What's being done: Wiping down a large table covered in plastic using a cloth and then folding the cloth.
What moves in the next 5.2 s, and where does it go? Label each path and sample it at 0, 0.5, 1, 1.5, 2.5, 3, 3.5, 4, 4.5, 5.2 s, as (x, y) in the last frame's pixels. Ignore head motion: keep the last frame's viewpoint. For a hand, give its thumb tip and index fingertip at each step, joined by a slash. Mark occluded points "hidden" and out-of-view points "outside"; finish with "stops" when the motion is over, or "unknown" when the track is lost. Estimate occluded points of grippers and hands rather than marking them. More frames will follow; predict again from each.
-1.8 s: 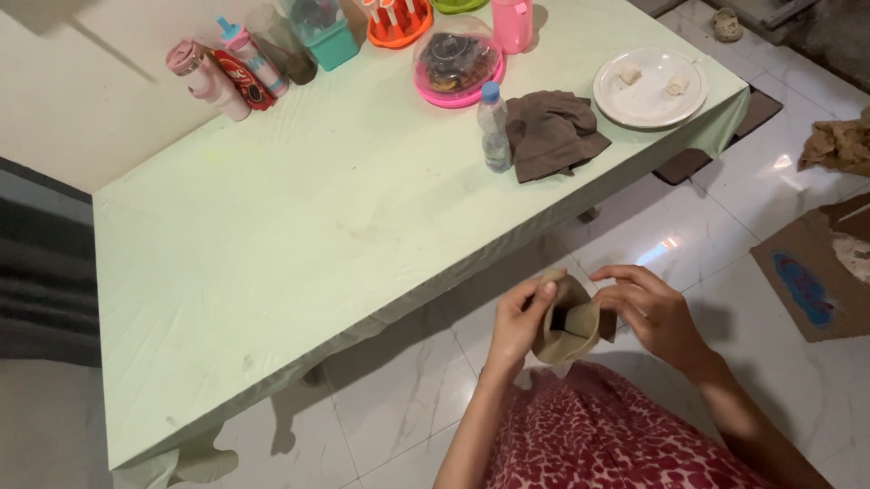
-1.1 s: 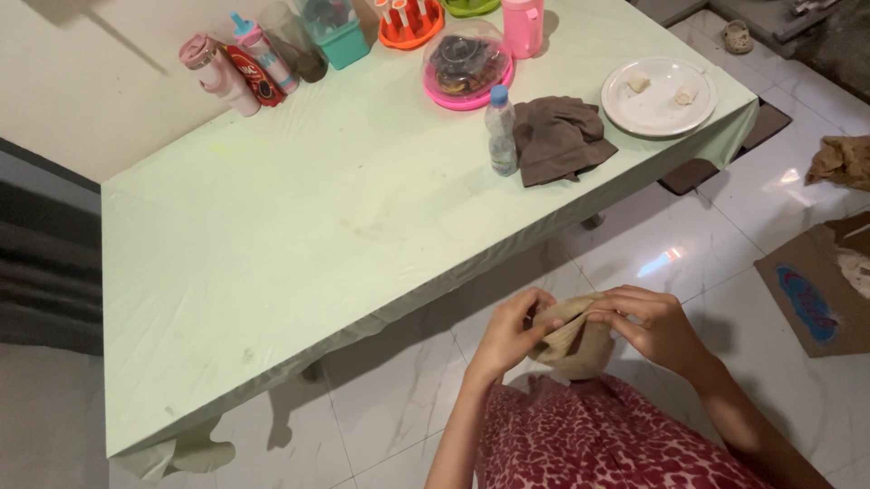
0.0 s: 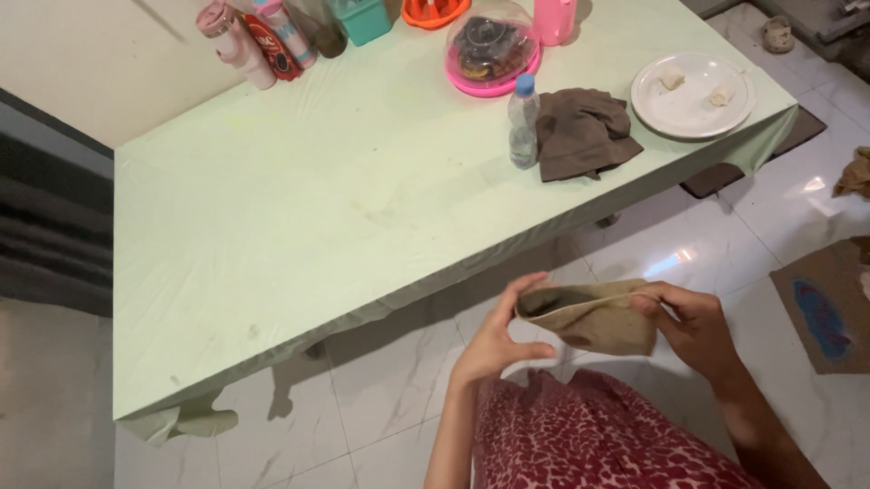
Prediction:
tan wiping cloth: (593, 316) (589, 327) (506, 322) (296, 199) (343, 247) (350, 249) (317, 232) (322, 250) (317, 228) (364, 190)
left hand: (561, 347)/(545, 276) (555, 331)/(555, 323) (451, 324)/(447, 319) (282, 250)/(281, 230) (342, 284)/(331, 284) (344, 282)/(349, 285) (309, 279)/(304, 272) (300, 265)/(294, 267) (266, 312)/(273, 306) (169, 382)/(183, 373)
right hand: (640, 304)/(633, 299) (641, 299)/(629, 304) (518, 285)/(516, 288) (372, 176)/(367, 176) (366, 256)/(354, 225) (386, 249)/(388, 232) (368, 237)/(366, 221) (327, 252)/(311, 218) (314, 221)/(317, 216) (362, 204)/(371, 172)

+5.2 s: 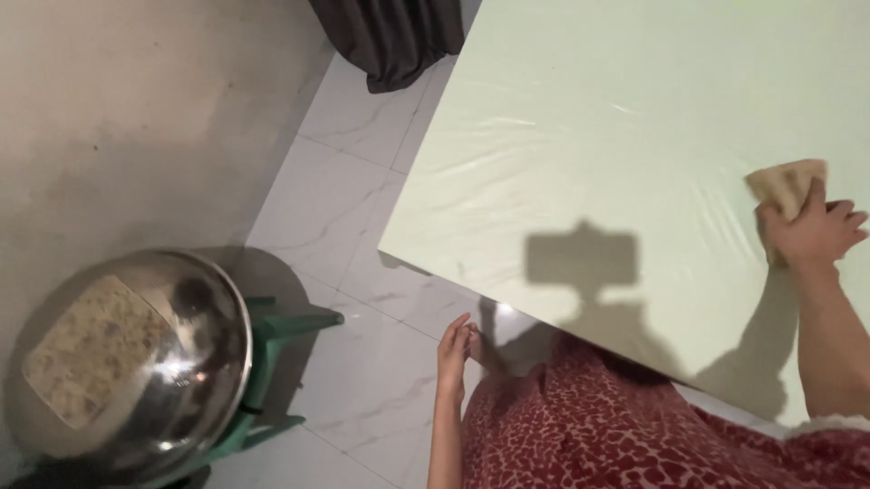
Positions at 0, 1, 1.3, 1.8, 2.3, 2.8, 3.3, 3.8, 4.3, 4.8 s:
tan wiping cloth: (786, 194) (781, 249) outside (476, 228) outside (544, 116) (565, 213) (560, 250) (415, 258) (423, 197)
left hand: (466, 326)/(471, 314) (473, 211)/(426, 201) (462, 207)/(421, 212) (446, 202)/(426, 205) (459, 208)/(420, 204) (455, 217)/(420, 215) (417, 217)/(414, 217) (407, 315)/(416, 303) (368, 345)/(379, 341) (353, 238)/(365, 251)
right hand: (764, 211)/(822, 179) (767, 265)/(790, 252) (867, 217)/outside (490, 245)/(478, 224) (855, 168)/outside (553, 134)/(561, 112) (588, 218)/(563, 221) (561, 270)/(569, 250) (418, 274)/(413, 242) (439, 193)/(440, 171)

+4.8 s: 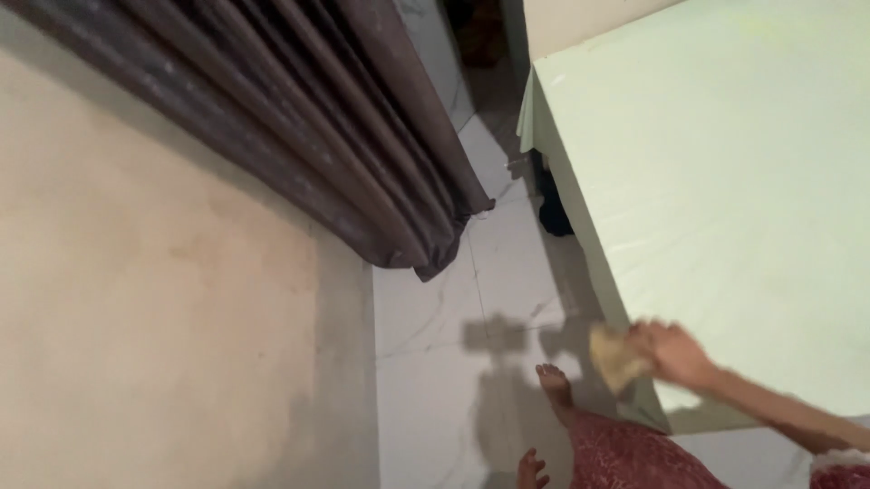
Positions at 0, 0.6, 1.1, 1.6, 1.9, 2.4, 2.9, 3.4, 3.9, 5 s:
tan wiping cloth: (616, 357) (604, 206) (624, 214) (583, 201) (576, 198) (567, 196) (588, 281) (699, 456) (593, 171) (561, 186)
left hand: (526, 427)/(528, 434) (432, 348)/(446, 345) (433, 186)/(445, 192) (461, 152)/(472, 164) (464, 144)/(475, 157) (481, 173)/(492, 186) (563, 243)/(568, 215) (555, 181)/(554, 144) (533, 165)/(558, 150) (525, 167)/(560, 140)
right hand: (635, 347)/(621, 324) (609, 226)/(616, 194) (617, 223)/(634, 207) (564, 203)/(597, 191) (571, 191)/(593, 180) (563, 199)/(586, 188) (578, 297)/(601, 275) (663, 448)/(716, 465) (582, 183)/(600, 173) (545, 202)/(571, 189)

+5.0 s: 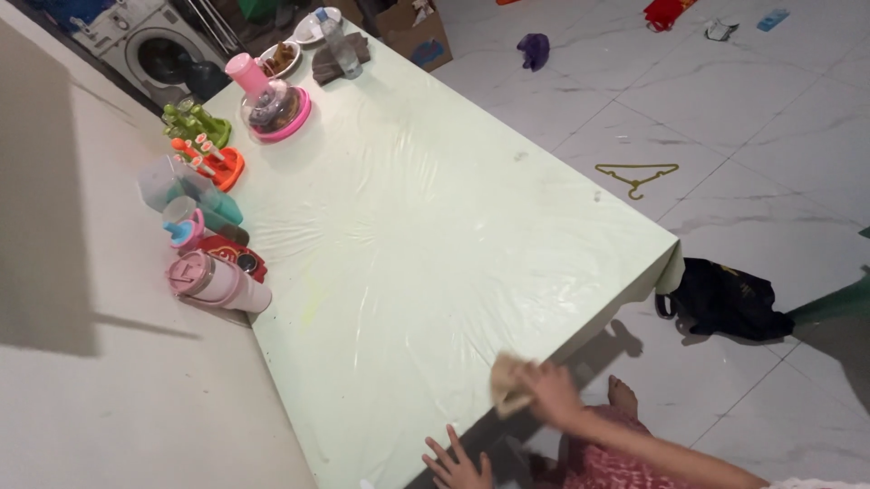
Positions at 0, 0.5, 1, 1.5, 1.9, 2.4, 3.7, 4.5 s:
tan wiping cloth: (511, 383) (618, 293) (555, 315) (515, 327) (385, 343) (453, 257) (547, 210) (441, 353)
right hand: (539, 394)/(510, 370) (641, 304)/(619, 273) (560, 296)/(540, 312) (570, 250)/(577, 227) (618, 208)/(630, 201) (620, 205)/(635, 202) (624, 200)/(641, 197) (619, 194)/(637, 195)

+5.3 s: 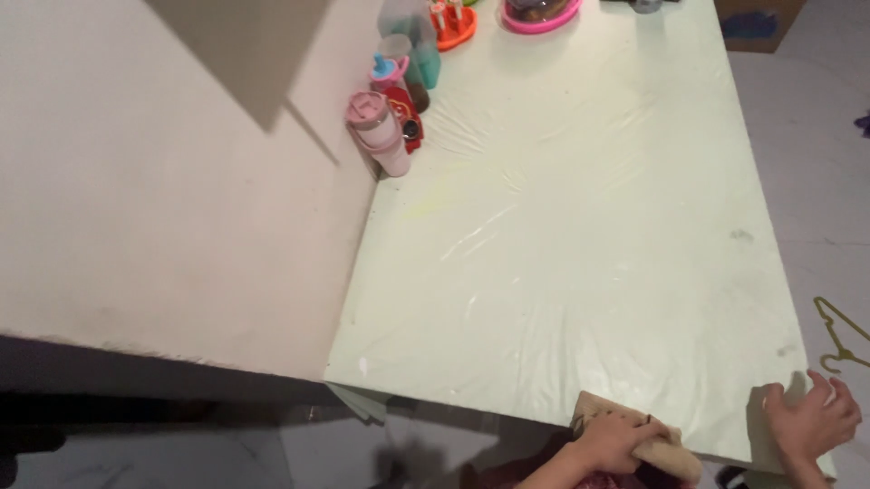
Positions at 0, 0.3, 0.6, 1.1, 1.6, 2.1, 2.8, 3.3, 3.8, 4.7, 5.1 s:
tan wiping cloth: (636, 437) (565, 440) (460, 460) (415, 436) (537, 224) (377, 301) (507, 139) (344, 321) (601, 343) (544, 444) (364, 393)
left hand: (637, 464)/(673, 432) (568, 466)/(602, 431) (458, 464)/(480, 445) (397, 443)/(374, 396) (347, 379)/(333, 389) (346, 372)/(338, 380) (345, 386)/(330, 397) (341, 372)/(329, 380) (329, 381)/(307, 387) (328, 371)/(308, 377) (332, 368)/(317, 377)
right hand: (774, 383)/(814, 378) (596, 387)/(590, 382) (473, 411)/(467, 421) (419, 441)/(431, 420) (536, 247)/(550, 220) (392, 308)/(365, 295) (496, 167)/(494, 151) (336, 340)/(327, 322) (581, 367)/(598, 355) (536, 488)/(537, 457) (351, 390)/(343, 368)

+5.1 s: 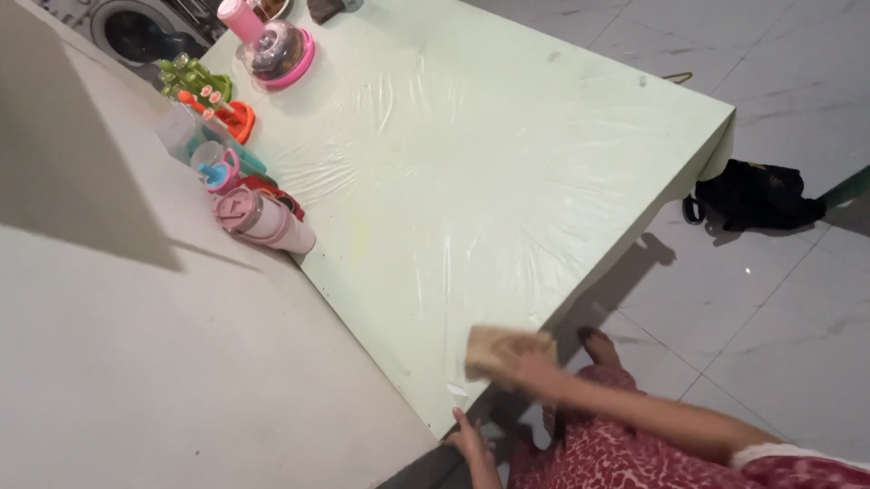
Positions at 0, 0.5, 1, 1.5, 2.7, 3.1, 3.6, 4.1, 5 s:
tan wiping cloth: (506, 356) (586, 243) (613, 162) (641, 138) (671, 157) (479, 253) (647, 105) (458, 177) (688, 130)
left hand: (453, 401)/(446, 430) (444, 405)/(457, 419) (504, 354)/(463, 368) (537, 310)/(483, 321) (522, 331)/(492, 313) (531, 339)/(474, 309) (516, 271)/(451, 264) (525, 252)/(458, 243) (492, 291)/(452, 273)
right hand: (495, 368)/(473, 359) (582, 231)/(556, 213) (609, 168)/(588, 153) (630, 133)/(630, 125) (658, 170)/(679, 149) (488, 265)/(472, 243) (640, 130)/(643, 93) (473, 186)/(448, 179) (673, 161)/(681, 124)

